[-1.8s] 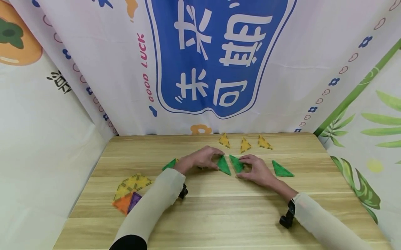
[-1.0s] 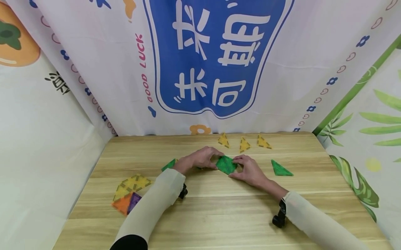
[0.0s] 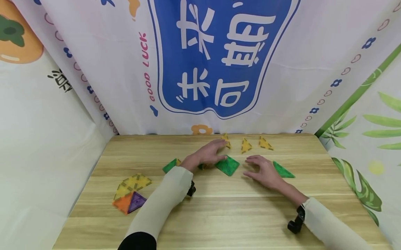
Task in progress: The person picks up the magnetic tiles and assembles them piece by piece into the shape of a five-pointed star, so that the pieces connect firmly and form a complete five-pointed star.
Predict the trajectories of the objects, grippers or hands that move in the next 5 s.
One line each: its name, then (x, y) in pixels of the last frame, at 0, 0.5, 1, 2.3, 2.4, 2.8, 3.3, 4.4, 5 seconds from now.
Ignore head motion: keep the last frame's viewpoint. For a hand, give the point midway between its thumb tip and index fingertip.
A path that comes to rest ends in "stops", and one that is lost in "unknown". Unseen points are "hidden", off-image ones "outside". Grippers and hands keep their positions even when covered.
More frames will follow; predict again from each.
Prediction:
green triangular magnetic tile: (283, 172) (278, 171) (280, 172) (279, 173) (278, 173) (277, 173) (269, 166) (233, 146) (225, 148)
yellow triangular magnetic tile: (226, 142) (226, 142) (221, 141) (214, 142) (213, 142) (214, 142) (213, 142) (212, 145) (213, 146)
right hand: (239, 167) (260, 168) (269, 172) (277, 175) (277, 175) (276, 175) (267, 167) (232, 146) (223, 146)

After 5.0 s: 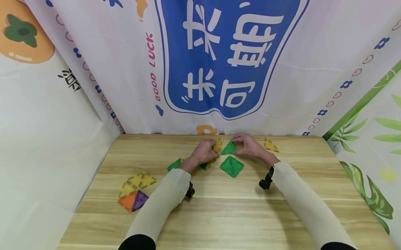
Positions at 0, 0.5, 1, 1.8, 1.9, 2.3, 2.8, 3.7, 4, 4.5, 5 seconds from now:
yellow triangular magnetic tile: (251, 147) (251, 147) (251, 147) (251, 147) (251, 147) (251, 147) (255, 156) (261, 173) (262, 173) (264, 179) (260, 180)
yellow triangular magnetic tile: (271, 146) (271, 146) (271, 146) (270, 145) (270, 145) (271, 147) (275, 157) (281, 171) (282, 172) (284, 172) (285, 173)
left hand: (213, 148) (213, 148) (220, 148) (247, 158) (247, 159) (248, 161) (249, 167) (254, 175) (257, 176) (259, 180) (254, 179)
right hand: (227, 147) (223, 147) (233, 144) (262, 145) (262, 146) (264, 148) (267, 156) (276, 171) (278, 172) (281, 173) (283, 173)

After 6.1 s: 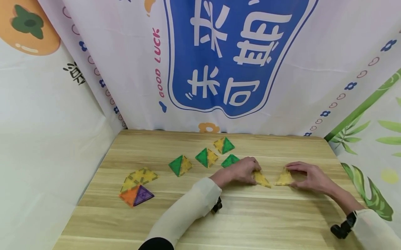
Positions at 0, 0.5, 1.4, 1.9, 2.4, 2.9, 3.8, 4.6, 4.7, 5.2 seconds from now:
yellow triangular magnetic tile: (284, 179) (278, 181) (271, 180) (270, 179) stops
left hand: (253, 177) (253, 175) (255, 176) (255, 176) (255, 176) (238, 168) (184, 163) (144, 171) (143, 172) (139, 176)
right hand: (281, 177) (274, 180) (266, 178) (262, 179) (261, 179) (256, 179) (201, 203) (158, 221) (154, 221) (140, 221)

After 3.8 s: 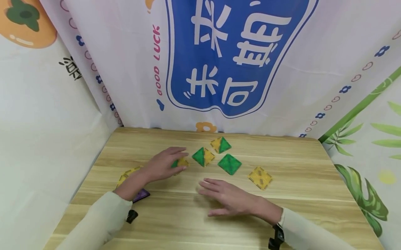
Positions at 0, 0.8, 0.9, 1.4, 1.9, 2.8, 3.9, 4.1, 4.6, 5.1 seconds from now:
yellow, orange and purple magnetic tile assembly: (134, 187) (134, 187) (134, 187) (135, 186) (138, 189) (177, 203) (212, 191) stops
left hand: (182, 162) (141, 170) (139, 170) (135, 175) (139, 178) (168, 197) (198, 188) stops
right hand: (198, 201) (154, 220) (150, 220) (135, 220) (138, 220) (185, 226) (220, 192) (220, 189) (216, 189) (215, 189)

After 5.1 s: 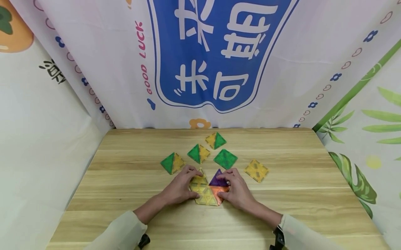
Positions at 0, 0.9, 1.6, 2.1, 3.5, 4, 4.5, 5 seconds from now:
left hand: (196, 185) (195, 183) (201, 187) (201, 190) (161, 161) stops
right hand: (211, 186) (213, 186) (210, 187) (208, 186) (182, 160) (178, 162) (177, 165) (177, 166)

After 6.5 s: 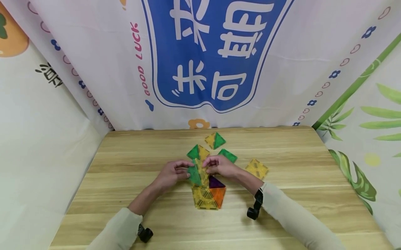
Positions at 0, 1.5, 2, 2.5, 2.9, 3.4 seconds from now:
green and yellow magnetic tile square: (198, 174) (203, 181) (194, 190) (191, 193) stops
left hand: (187, 170) (200, 181) (191, 187) (188, 175) (184, 156) (187, 154)
right hand: (199, 169) (209, 192) (207, 189) (206, 172) (200, 155) (196, 155)

